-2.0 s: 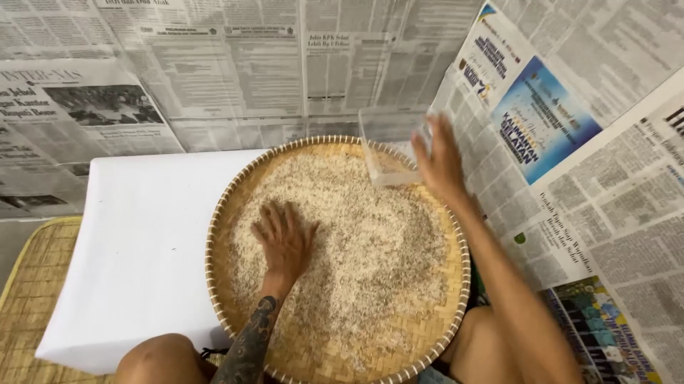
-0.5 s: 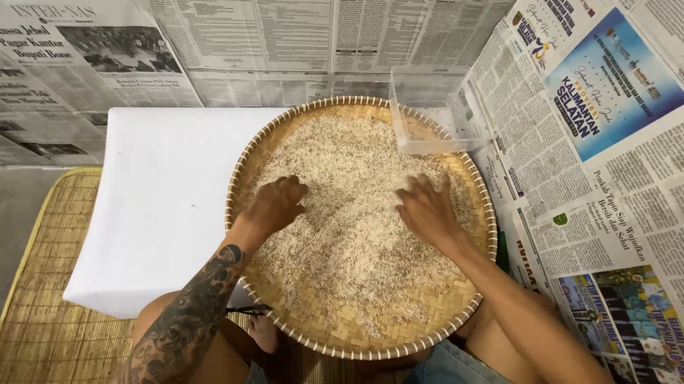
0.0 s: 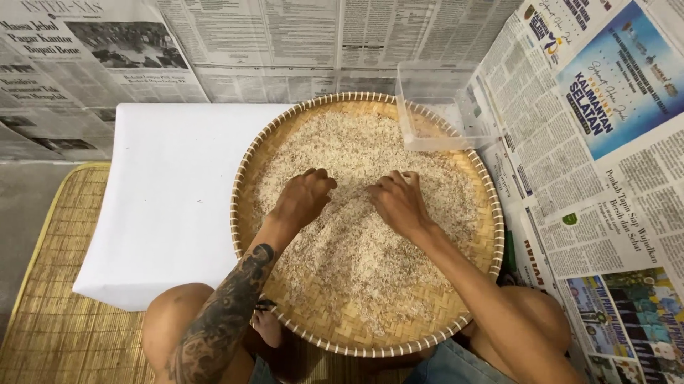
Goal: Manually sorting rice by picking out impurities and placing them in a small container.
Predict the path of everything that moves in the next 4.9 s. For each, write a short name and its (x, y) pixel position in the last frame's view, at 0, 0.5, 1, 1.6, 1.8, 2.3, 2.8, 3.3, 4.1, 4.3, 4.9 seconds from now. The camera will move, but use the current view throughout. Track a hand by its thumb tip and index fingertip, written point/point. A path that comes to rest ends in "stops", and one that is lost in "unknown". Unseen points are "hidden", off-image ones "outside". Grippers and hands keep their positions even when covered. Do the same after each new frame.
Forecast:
left hand: (324, 199)/(330, 189) (353, 197)/(353, 198) (348, 183)/(342, 186) (361, 176)/(363, 174) (365, 180)/(366, 177) (361, 181)/(366, 170) (343, 185)/(346, 168) (337, 194)/(316, 166) (295, 180)/(288, 169) (303, 195)/(291, 187) (310, 206)/(313, 200)
right hand: (374, 200)/(372, 198) (382, 195)/(380, 193) (370, 200)/(369, 197) (389, 181)/(379, 177) (391, 174)/(375, 179) (394, 171)/(368, 187) (392, 172)/(389, 187) (452, 92)/(455, 92) (310, 246)/(303, 239) (319, 218)/(313, 202) (370, 203)/(370, 193)

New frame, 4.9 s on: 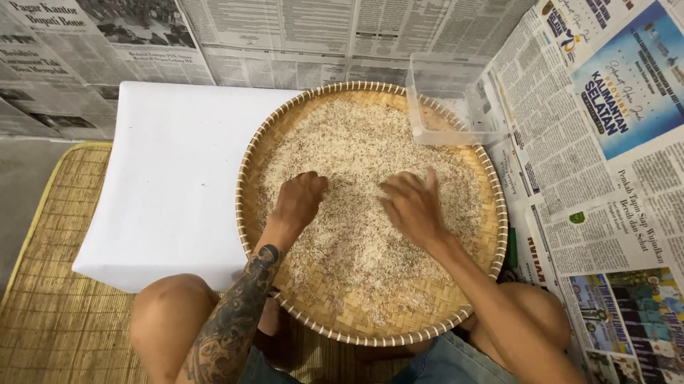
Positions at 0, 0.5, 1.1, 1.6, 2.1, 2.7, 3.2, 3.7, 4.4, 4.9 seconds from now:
left hand: (316, 198)/(320, 193) (306, 200)/(312, 202) (316, 196)/(316, 199) (366, 195)/(368, 195) (360, 215)/(363, 214) (370, 221)/(368, 219) (374, 180)/(380, 180) (375, 194)/(381, 195) (372, 188)/(378, 188) (373, 179)/(380, 176)
right hand: (380, 199)/(380, 188) (355, 222)/(366, 222) (361, 217)/(365, 217) (374, 197)/(367, 200) (392, 189)/(389, 186) (399, 190)/(397, 189) (397, 197)/(387, 199) (396, 187)/(374, 193) (426, 170)/(378, 179) (414, 174)/(386, 183)

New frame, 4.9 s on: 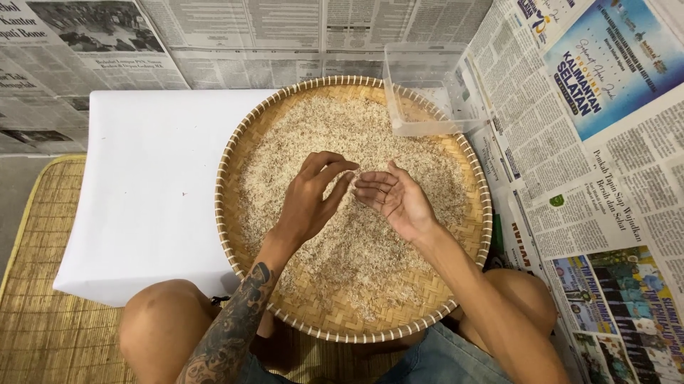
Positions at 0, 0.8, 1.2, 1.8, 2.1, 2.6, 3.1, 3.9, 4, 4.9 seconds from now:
left hand: (348, 173)/(355, 170) (353, 163)/(320, 130) (401, 210)/(404, 179) (308, 201)/(307, 171) (307, 162)/(308, 155) (321, 148)/(321, 147) (350, 149)/(352, 146) (364, 187)/(360, 187) (363, 190)/(357, 187) (399, 234)/(411, 222)
right hand: (392, 164)/(365, 176) (444, 119)/(439, 105) (437, 164)/(431, 154) (362, 199)/(359, 179) (338, 240)/(336, 233) (345, 228)/(345, 222) (383, 168)/(366, 173) (374, 188)/(367, 185) (370, 192)/(366, 190) (444, 143)/(442, 145)

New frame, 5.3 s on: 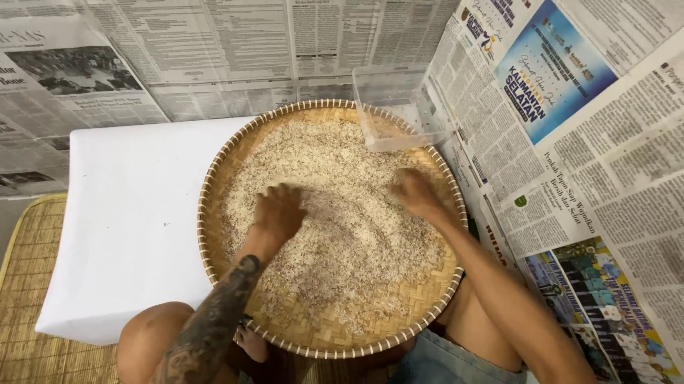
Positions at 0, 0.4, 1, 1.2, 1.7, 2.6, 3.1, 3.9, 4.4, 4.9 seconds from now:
left hand: (304, 213)/(292, 192) (304, 215)/(286, 205) (305, 215)/(289, 205) (303, 203)/(291, 193) (378, 258)/(387, 235) (326, 221)/(332, 210) (291, 206)/(295, 198) (261, 209)/(265, 210) (269, 233)/(262, 224) (266, 230)/(256, 224)
right hand: (394, 189)/(396, 179) (346, 221)/(332, 201) (361, 193)/(358, 193) (364, 175)/(353, 177) (380, 186)/(373, 177) (350, 228)/(349, 223) (342, 236)/(340, 229) (332, 234)/(328, 222) (286, 296)/(269, 267) (330, 213)/(335, 195)

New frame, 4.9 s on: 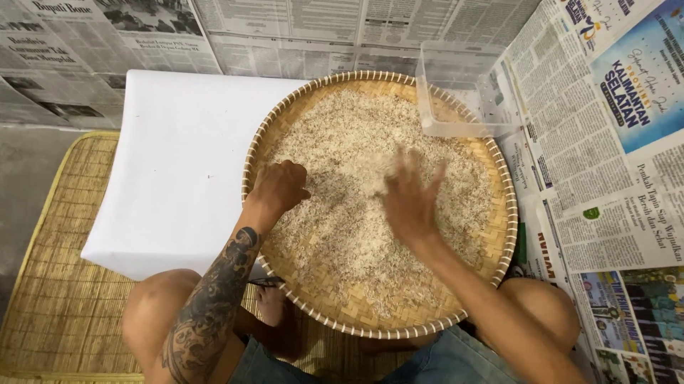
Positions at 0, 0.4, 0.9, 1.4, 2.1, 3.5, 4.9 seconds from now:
left hand: (308, 197)/(299, 189) (308, 197)/(303, 192) (327, 196)/(333, 186) (332, 176)/(334, 176) (344, 196)/(344, 197) (364, 161)/(364, 141) (366, 177)/(365, 153)
right hand: (380, 191)/(388, 174) (331, 247)/(321, 215) (406, 195)/(404, 184) (366, 193)/(365, 190) (381, 189)/(380, 186) (415, 156)/(395, 169) (471, 130)/(473, 123)

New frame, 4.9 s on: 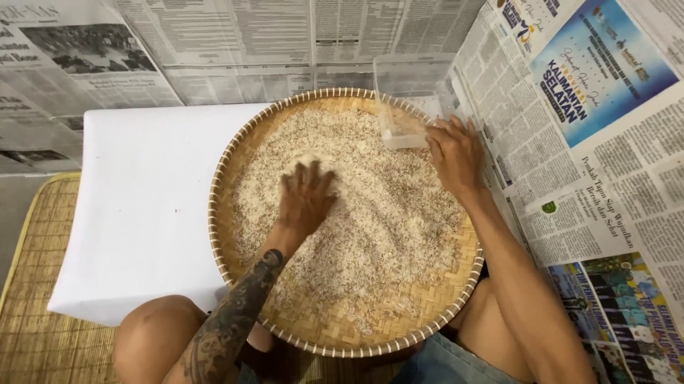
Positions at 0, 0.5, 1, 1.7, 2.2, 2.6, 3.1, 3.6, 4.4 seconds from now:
left hand: (334, 194)/(331, 171) (319, 192)/(306, 174) (228, 183)/(215, 170) (224, 185)/(220, 182) (227, 192)/(228, 186) (225, 186)/(225, 182) (224, 183)/(223, 176) (225, 180)/(225, 170) (227, 177)/(226, 169)
right hand: (426, 137)/(427, 131) (434, 132)/(434, 128) (434, 136)/(435, 127) (441, 130)/(438, 127) (441, 130)/(438, 129) (446, 132)/(440, 130) (445, 131)/(443, 133) (442, 130)/(436, 130) (443, 131)/(437, 121)

